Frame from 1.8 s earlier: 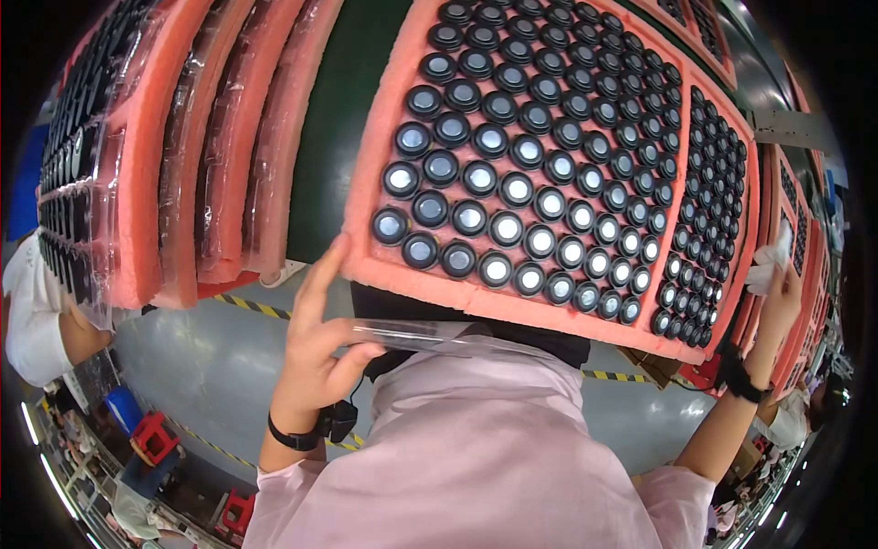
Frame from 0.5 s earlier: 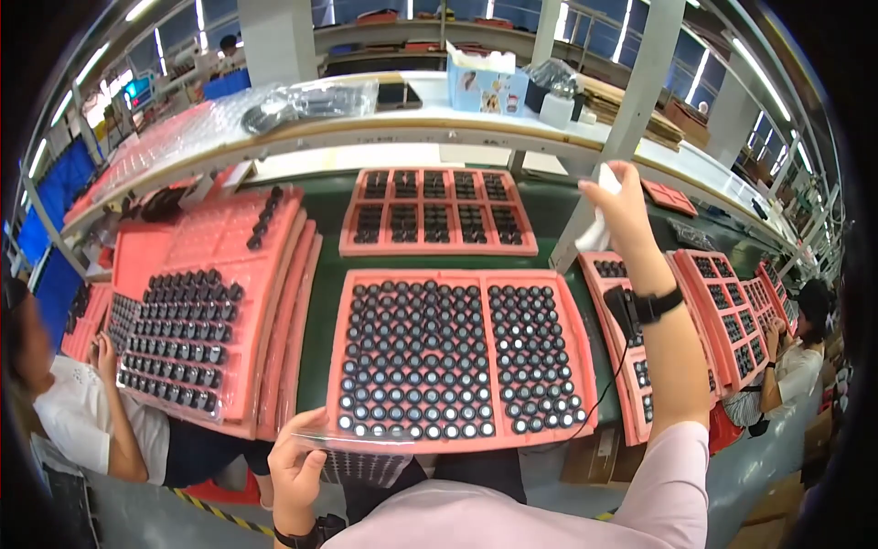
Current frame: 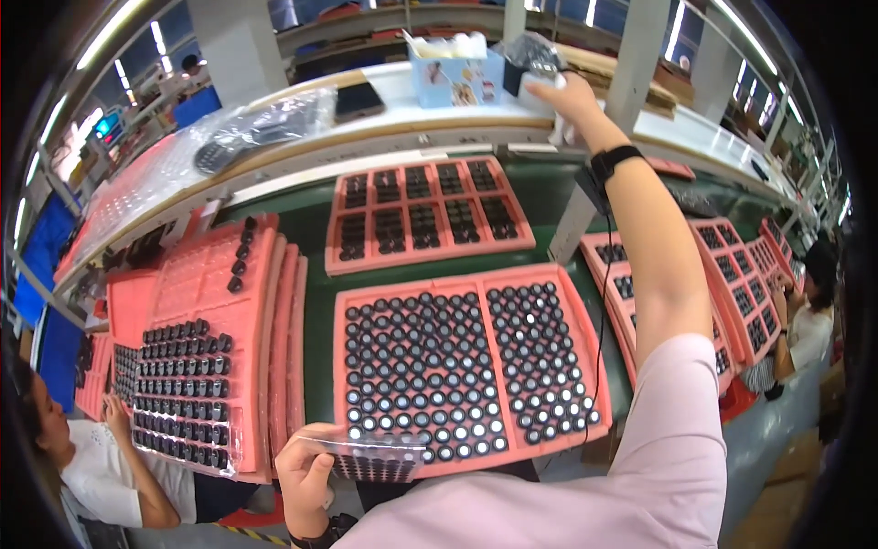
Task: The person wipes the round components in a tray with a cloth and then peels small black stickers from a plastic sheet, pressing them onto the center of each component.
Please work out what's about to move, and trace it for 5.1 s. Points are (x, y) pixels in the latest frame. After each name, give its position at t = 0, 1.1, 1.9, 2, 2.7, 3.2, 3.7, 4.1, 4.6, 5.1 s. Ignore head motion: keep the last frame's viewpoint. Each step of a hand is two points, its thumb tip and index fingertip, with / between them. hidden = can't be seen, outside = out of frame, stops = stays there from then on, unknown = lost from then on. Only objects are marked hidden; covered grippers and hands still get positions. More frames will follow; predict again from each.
white wiping cloth: (561, 124) (606, 304) (634, 274) (637, 271) (618, 278) (597, 284) (598, 293) (609, 286) (553, 353) (514, 406)
clear sheet of black stickers: (375, 456) (398, 509) (379, 510) (379, 511) (383, 495) (393, 489) (402, 484) (409, 482) (490, 445) (497, 462)
small white pump bottle: (538, 91) (589, 270) (598, 265) (602, 265) (589, 277) stops
left hand: (333, 455)/(337, 451) (367, 512)/(358, 510) (368, 519)/(357, 513) (368, 519)/(356, 512) (369, 506)/(358, 500) (376, 496)/(365, 489) (381, 489)/(371, 481) (390, 485)/(378, 479) (473, 455)/(464, 443) (477, 454)/(473, 439)
right hand: (523, 88)/(548, 80) (583, 272)/(603, 271) (606, 244)/(618, 242) (609, 245)/(622, 246) (596, 262)/(611, 259) (585, 264)/(592, 252) (591, 264)/(602, 247) (609, 265)/(611, 258) (551, 333)/(555, 326) (533, 385)/(541, 375)

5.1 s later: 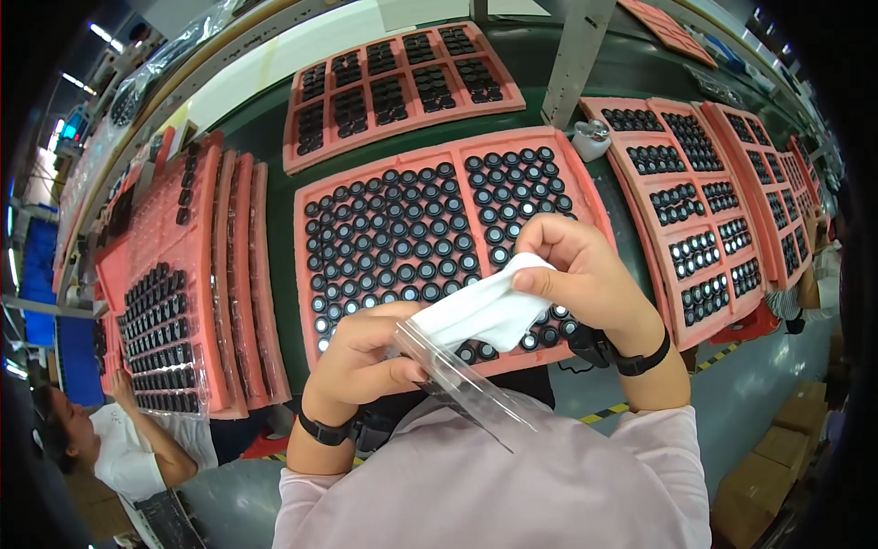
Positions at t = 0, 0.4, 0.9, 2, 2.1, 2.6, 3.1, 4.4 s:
white wiping cloth: (483, 310) (476, 309) (477, 280) (617, 187) (625, 167) (599, 127) (599, 126) (352, 354)
clear sheet of black stickers: (464, 388) (468, 386) (466, 393) (385, 382) (355, 386) (315, 406) (312, 416) (379, 417)
left hand: (431, 380)/(434, 355) (444, 393)/(435, 363) (443, 394)/(438, 378) (332, 382)/(336, 368) (303, 391)/(310, 372) (265, 416)/(270, 405) (267, 426)/(269, 418) (370, 425)/(360, 428)
right hand: (509, 280)/(523, 266) (501, 309)/(514, 298) (497, 306)/(505, 240) (604, 169)/(603, 149) (614, 154)/(611, 134) (604, 129)/(599, 121) (605, 131)/(600, 124) (369, 386)/(349, 380)

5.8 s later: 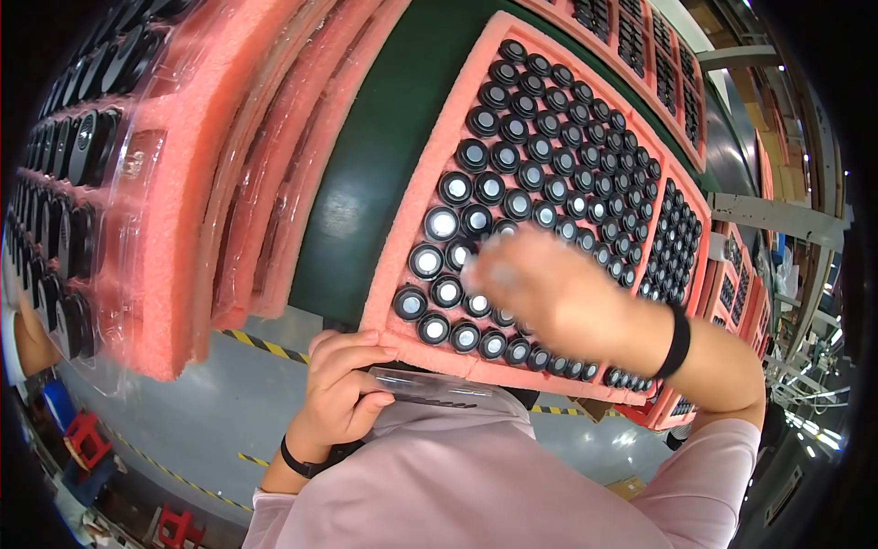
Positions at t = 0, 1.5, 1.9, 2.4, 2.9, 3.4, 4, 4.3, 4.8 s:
white wiping cloth: (473, 274) (639, 142) (552, 348) (594, 256) (659, 173) (584, 366) (600, 362) (635, 379) (625, 343)
clear sheet of black stickers: (442, 393) (412, 389) (412, 393) (400, 392) (399, 384) (391, 385) (454, 422) (468, 417) (473, 413)
left hand: (400, 399)/(372, 392) (382, 393)/(357, 379) (378, 394)/(357, 380) (365, 394)/(348, 376) (361, 391)/(347, 364) (358, 387)/(342, 367) (434, 428)/(409, 392) (457, 419)/(432, 382) (470, 411)/(437, 386)
right hand: (512, 284)/(475, 265) (644, 148)/(633, 132) (573, 355)/(558, 342) (603, 280)/(591, 259) (661, 179)/(652, 161) (575, 398)/(573, 381) (595, 380)/(605, 362) (639, 380)/(648, 365) (626, 354)/(632, 337)

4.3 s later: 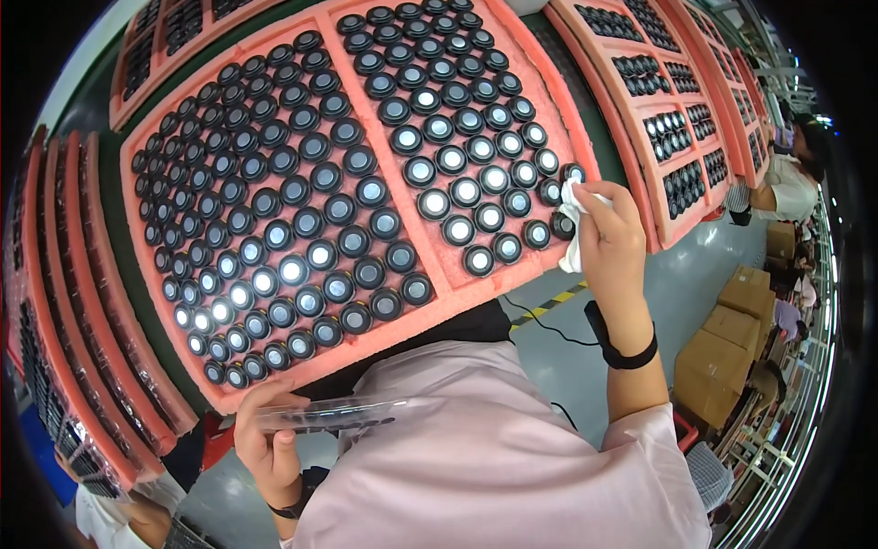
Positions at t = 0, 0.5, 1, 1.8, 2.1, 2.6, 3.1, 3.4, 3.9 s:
white wiping cloth: (572, 220) (488, 200) (447, 177) (532, 109) (377, 126) (368, 91) (396, 44) (454, 24) (385, 16)
clear sheet of black stickers: (336, 416) (338, 410) (346, 408) (347, 404) (347, 402) (345, 403) (348, 399) (346, 401) (354, 400)
left hand: (294, 432)/(286, 405) (302, 419)/(299, 403) (309, 417)/(303, 405) (314, 408)/(312, 400) (315, 407)/(311, 398) (314, 407)/(316, 397) (319, 400)/(315, 394) (316, 403)/(317, 395) (325, 401)/(324, 398)
right hand: (582, 216)/(570, 191) (509, 209)/(489, 188) (479, 189)/(452, 171) (542, 108)/(522, 94) (403, 121)/(381, 114) (399, 88)/(387, 85) (416, 43)/(408, 40) (465, 18)/(464, 20) (401, 15)/(390, 13)

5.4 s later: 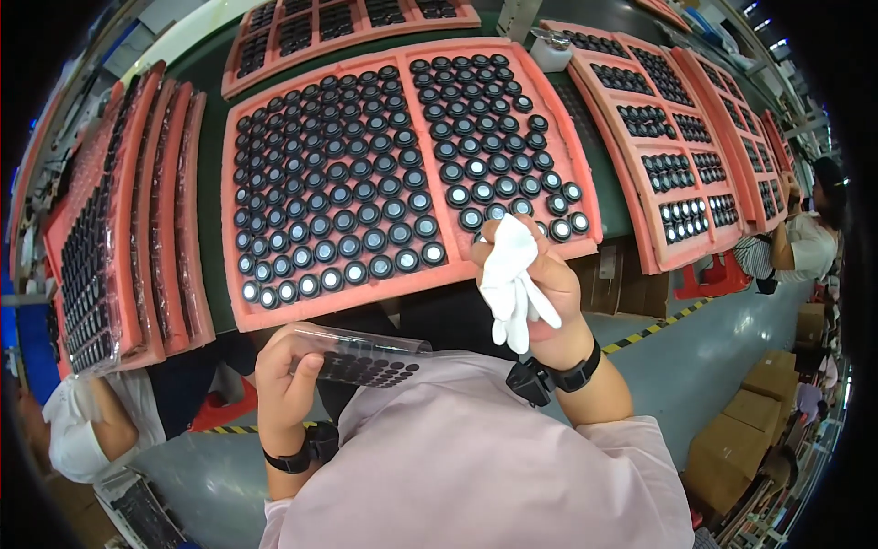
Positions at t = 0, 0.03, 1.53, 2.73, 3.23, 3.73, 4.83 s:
white wiping cloth: (512, 279) (515, 279) (550, 143) (592, 127) (615, 202) stops
clear sheet of black stickers: (364, 360) (365, 359) (357, 344) (372, 345) (395, 356) (429, 361) (406, 358)
pink two-section foam tray of round components: (401, 176) (401, 176) (401, 176) (401, 176) (401, 176) (408, 166) (407, 146)
clear sheet of black stickers: hidden hidden hidden (582, 100) (582, 100) (582, 100) (463, 291)
left hand: (325, 355)/(321, 357) (326, 356)/(322, 358) (318, 364)/(316, 359) (342, 364)/(312, 340) (371, 360)/(359, 332) (398, 360)/(395, 345) (359, 359)/(362, 338)
right hand: (538, 253)/(514, 220) (537, 252)/(514, 220) (421, 329)/(398, 285) (590, 153)/(577, 132) (598, 156)/(591, 141) (571, 169)/(560, 137) (512, 295)/(487, 275)

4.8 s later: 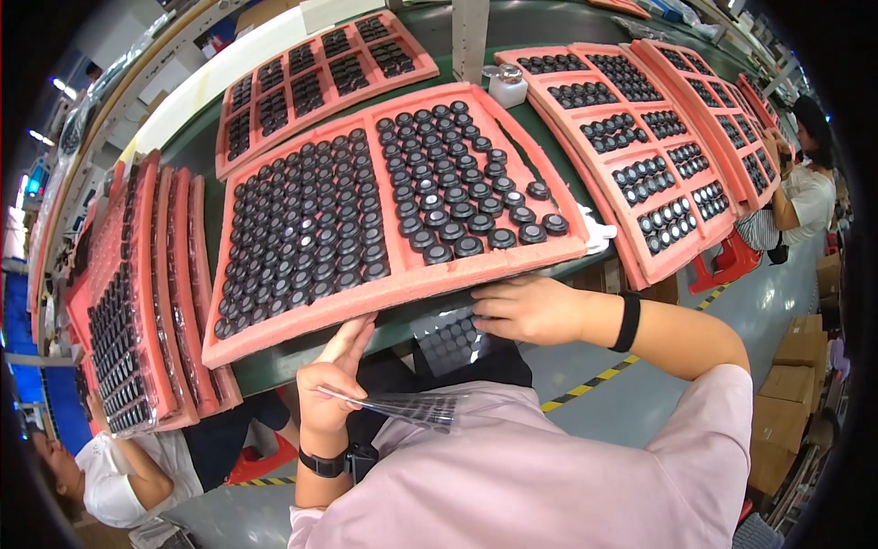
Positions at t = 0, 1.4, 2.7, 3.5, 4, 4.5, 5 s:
clear sheet of black stickers: (401, 408) (375, 399) (303, 405) (317, 407) (312, 405) (307, 404) (311, 395)
pink two-section foam tray of round components: (384, 213) (385, 233) (319, 260) stops
clear sheet of black stickers: (451, 340) (628, 176) hidden hidden hidden hidden hidden
left hand: (358, 412)/(362, 393) (341, 420)/(336, 399) (319, 418)/(295, 402) (334, 416)/(309, 403) (332, 421)/(306, 407) (324, 418)/(299, 404) (323, 404)/(299, 387)
right hand: (504, 334)/(477, 320) (560, 289)/(546, 261) (310, 409)/(295, 394) (321, 406)/(313, 393) (317, 408)/(309, 392) (319, 402)/(303, 392) (284, 342)/(277, 333)

